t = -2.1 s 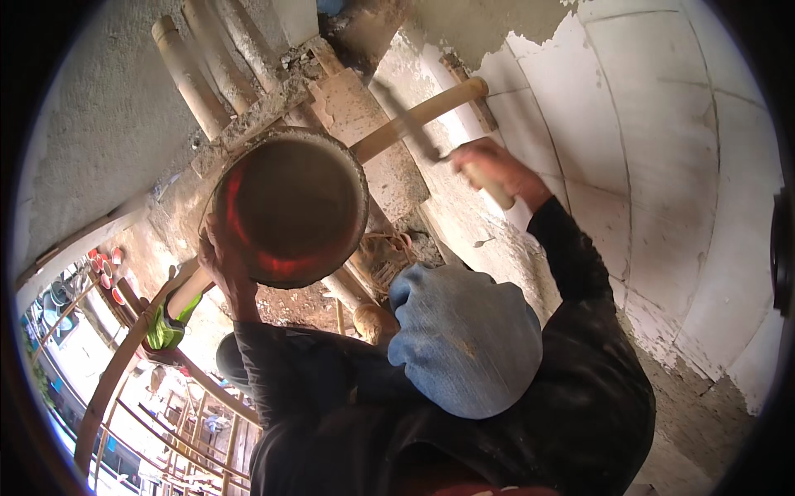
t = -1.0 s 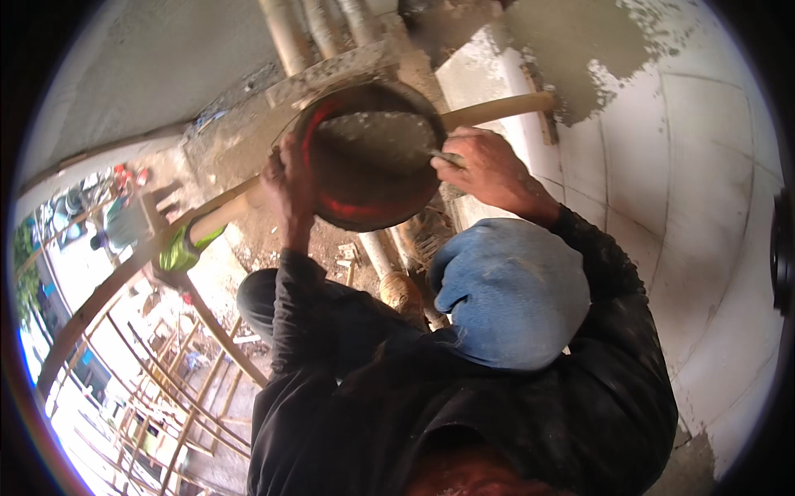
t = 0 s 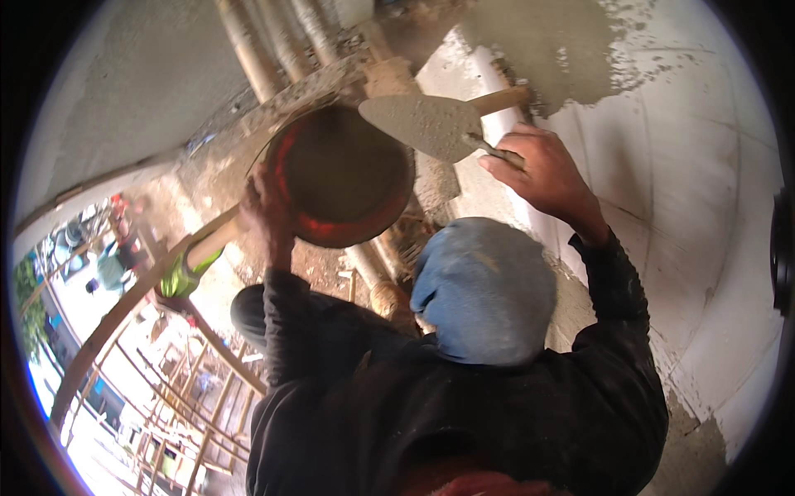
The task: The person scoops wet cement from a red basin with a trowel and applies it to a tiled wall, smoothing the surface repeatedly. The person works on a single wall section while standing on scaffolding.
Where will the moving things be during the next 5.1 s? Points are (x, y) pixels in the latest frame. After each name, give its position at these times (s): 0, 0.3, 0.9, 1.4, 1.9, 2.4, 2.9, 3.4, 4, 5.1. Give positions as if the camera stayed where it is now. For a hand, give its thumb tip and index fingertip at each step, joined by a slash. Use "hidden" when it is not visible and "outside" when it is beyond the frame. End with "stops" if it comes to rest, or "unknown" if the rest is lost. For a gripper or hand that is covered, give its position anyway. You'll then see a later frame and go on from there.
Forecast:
red cement basin: (339, 175) (344, 173) (340, 172) (338, 173) (336, 175) (337, 176) (350, 175) (351, 255) (242, 413) hidden
wooden-handled trowel: (445, 131) (390, 158) (520, 148) (543, 86) (597, 91) (371, 123) (382, 158) (402, 231) hidden hidden
left hand: (270, 171)/(263, 170) (269, 168)/(270, 170) (261, 168)/(272, 170) (262, 168)/(271, 167) (257, 169)/(272, 172) (292, 196)/(298, 196) (330, 229)/(329, 221) (315, 329)/(314, 316) (270, 492)/(272, 473) unknown
right hand: (494, 157)/(512, 161) (401, 167)/(411, 161) (518, 132)/(505, 138) (555, 104)/(561, 120) (596, 126)/(602, 139) (407, 135)/(407, 123) (402, 180)/(405, 176) (410, 260)/(430, 254) unknown

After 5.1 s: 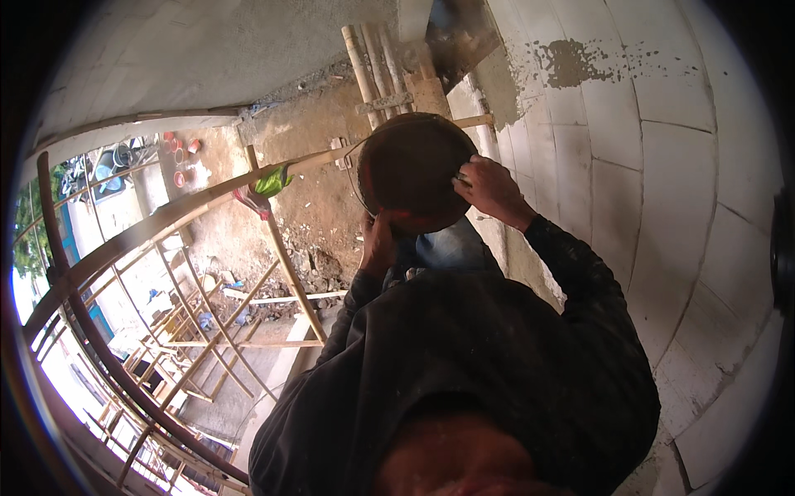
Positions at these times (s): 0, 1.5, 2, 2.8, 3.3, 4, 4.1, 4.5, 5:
red cement basin: (416, 172) (429, 118) (402, 106) (419, 123) (416, 130) (370, 132) (379, 127) (426, 105) (424, 105)
wooden-handled trowel: (450, 177) (460, 125) (430, 81) (480, 100) (444, 122) (594, 57) (607, 54) (476, 101) (457, 98)
left hand: (392, 214)/(395, 202) (393, 139)/(392, 129) (372, 132)/(376, 125) (384, 144)/(390, 137) (383, 163)/(387, 150) (350, 165)/(343, 153) (358, 164)/(351, 147) (389, 124)/(388, 113) (391, 126)/(391, 116)
right hand: (456, 182)/(472, 181) (467, 128)/(478, 130) (461, 104)/(466, 110) (495, 120)/(508, 122) (466, 145)/(480, 148) (592, 66)/(583, 75) (610, 74)/(603, 92) (485, 110)/(497, 110) (476, 122)/(490, 126)

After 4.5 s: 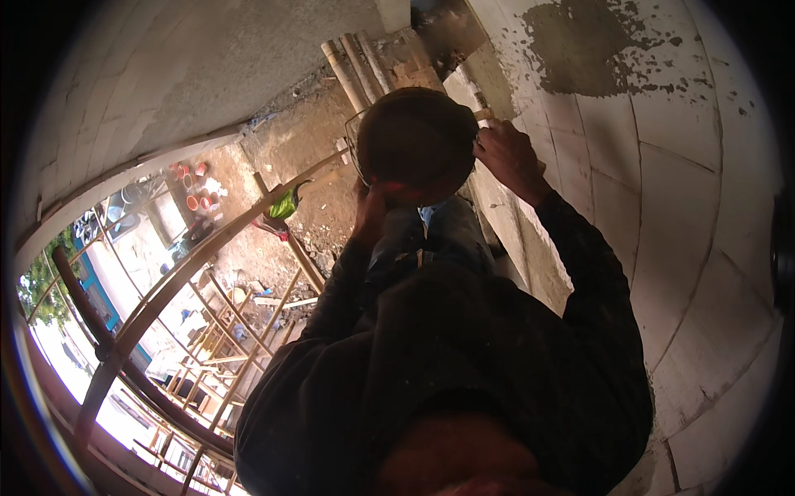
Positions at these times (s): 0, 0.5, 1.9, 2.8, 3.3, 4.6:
red cement basin: (416, 146) (414, 143) (421, 134) (362, 157) (415, 132) (380, 149)
wooden-handled trowel: (465, 136) (444, 140) (454, 142) (535, 86) (453, 127) (472, 127)
left hand: (383, 175)/(381, 159) (386, 174)/(384, 159) (393, 158)/(391, 145) (344, 183)/(336, 177) (386, 156)/(382, 145) (355, 177)/(351, 168)
right hand: (474, 145)/(487, 142) (466, 165)/(481, 164) (459, 144)/(470, 145) (535, 91)/(525, 94) (458, 136)/(467, 134) (498, 148)/(506, 153)

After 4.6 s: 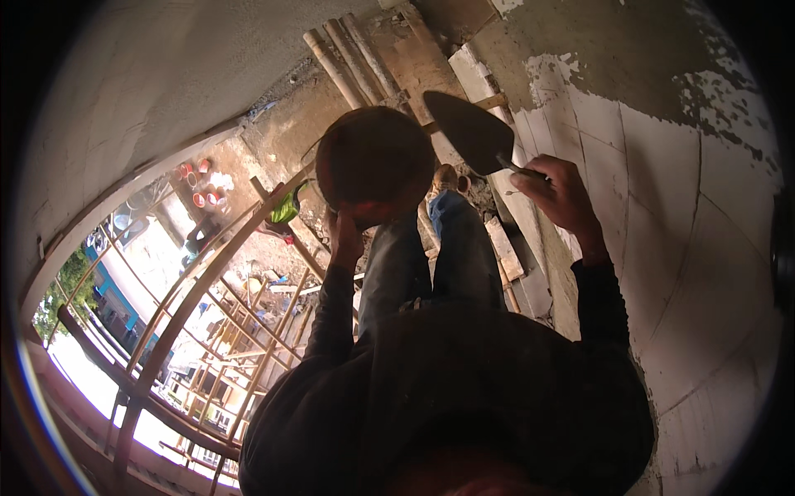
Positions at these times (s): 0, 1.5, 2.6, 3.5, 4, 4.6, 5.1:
red cement basin: (375, 165) (366, 184) (382, 175) (425, 176) (406, 168) (342, 173) (425, 173)
wooden-handled trowel: (487, 146) (594, 194) (416, 177) (485, 191) (434, 200) (584, 162) (486, 178)
left hand: (348, 203)/(343, 190) (339, 215)/(332, 201) (354, 208)/(348, 194) (382, 206)/(378, 182) (372, 201)/(363, 182) (318, 205)/(310, 191) (378, 204)/(370, 173)
right hand: (520, 177)/(530, 181) (605, 217)/(602, 232) (446, 197)/(453, 194) (491, 196)/(505, 195) (465, 230)/(474, 219) (591, 178)/(585, 200) (495, 188)/(504, 185)

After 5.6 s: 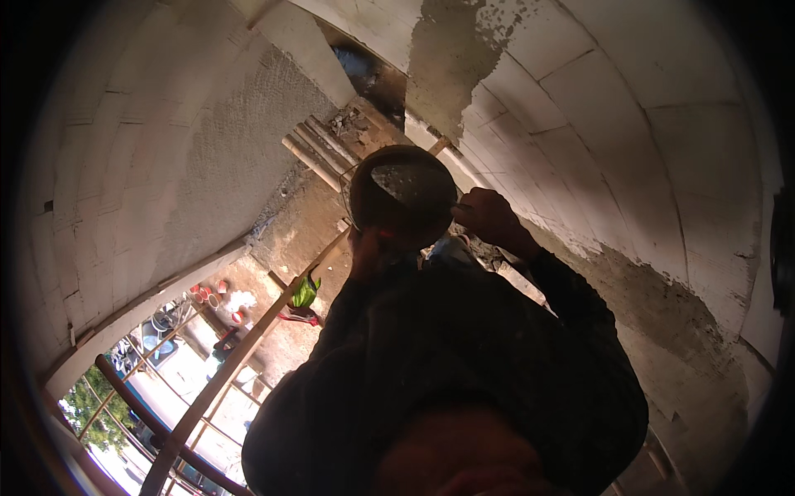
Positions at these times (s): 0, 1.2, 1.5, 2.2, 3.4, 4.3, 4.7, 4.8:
red cement basin: (402, 198) (427, 223) (447, 230) (398, 250) (453, 235) (391, 256) (440, 231) (448, 234)
wooden-handled trowel: (429, 195) (471, 210) (468, 242) (512, 175) (489, 250) (570, 207) (474, 233) (478, 240)
left hand: (376, 223)/(373, 213) (402, 253)/(391, 236) (420, 257)/(410, 237) (383, 278)/(372, 264) (429, 259)/(419, 241) (372, 286)/(361, 273) (415, 256)/(402, 239) (422, 254)/(409, 238)
right hand: (453, 216)/(464, 213) (479, 218)/(486, 212) (482, 247)/(486, 240) (550, 196)/(541, 204) (503, 258)/(505, 251) (584, 223)/(577, 224) (483, 235)/(489, 229) (489, 243)/(495, 236)

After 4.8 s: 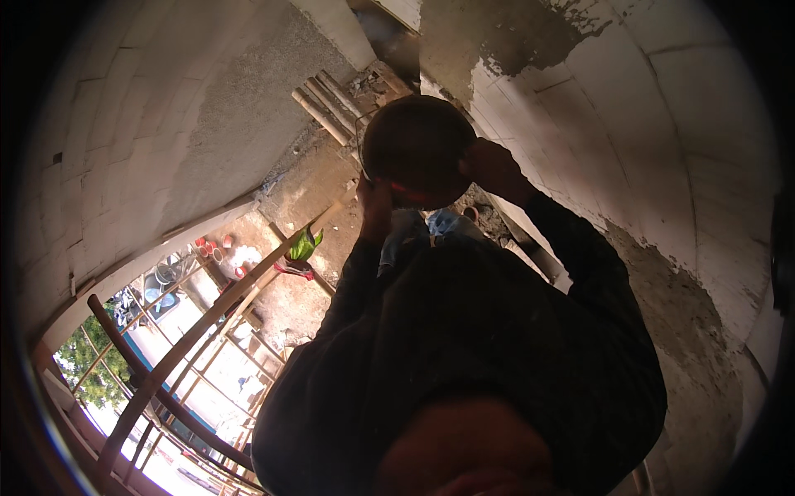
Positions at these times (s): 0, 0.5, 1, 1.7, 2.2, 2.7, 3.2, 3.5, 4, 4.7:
red cement basin: (419, 151) (375, 171) (360, 177) (413, 158) (351, 189) (406, 161) (445, 171) (409, 178) (383, 170) (434, 166)
wooden-handled trowel: (452, 161) (404, 159) (513, 108) (444, 157) (501, 92) (473, 150) (471, 173) (440, 204) (581, 114) (456, 189)
left hand: (387, 169)/(378, 155) (352, 201)/(342, 188) (336, 205)/(328, 195) (380, 184)/(375, 169) (333, 220)/(324, 206) (375, 185)/(368, 168) (411, 185)/(405, 169) (382, 204)/(374, 189) (356, 195)/(350, 179) (401, 185)/(392, 162)
right hand: (463, 165)/(473, 159) (445, 171)/(446, 177) (535, 133)/(534, 148) (467, 181)/(480, 175) (524, 119)/(517, 130) (497, 171)/(507, 166) (497, 198)/(506, 193) (487, 224)/(493, 221) (602, 144)/(591, 153) (461, 199)/(471, 194)

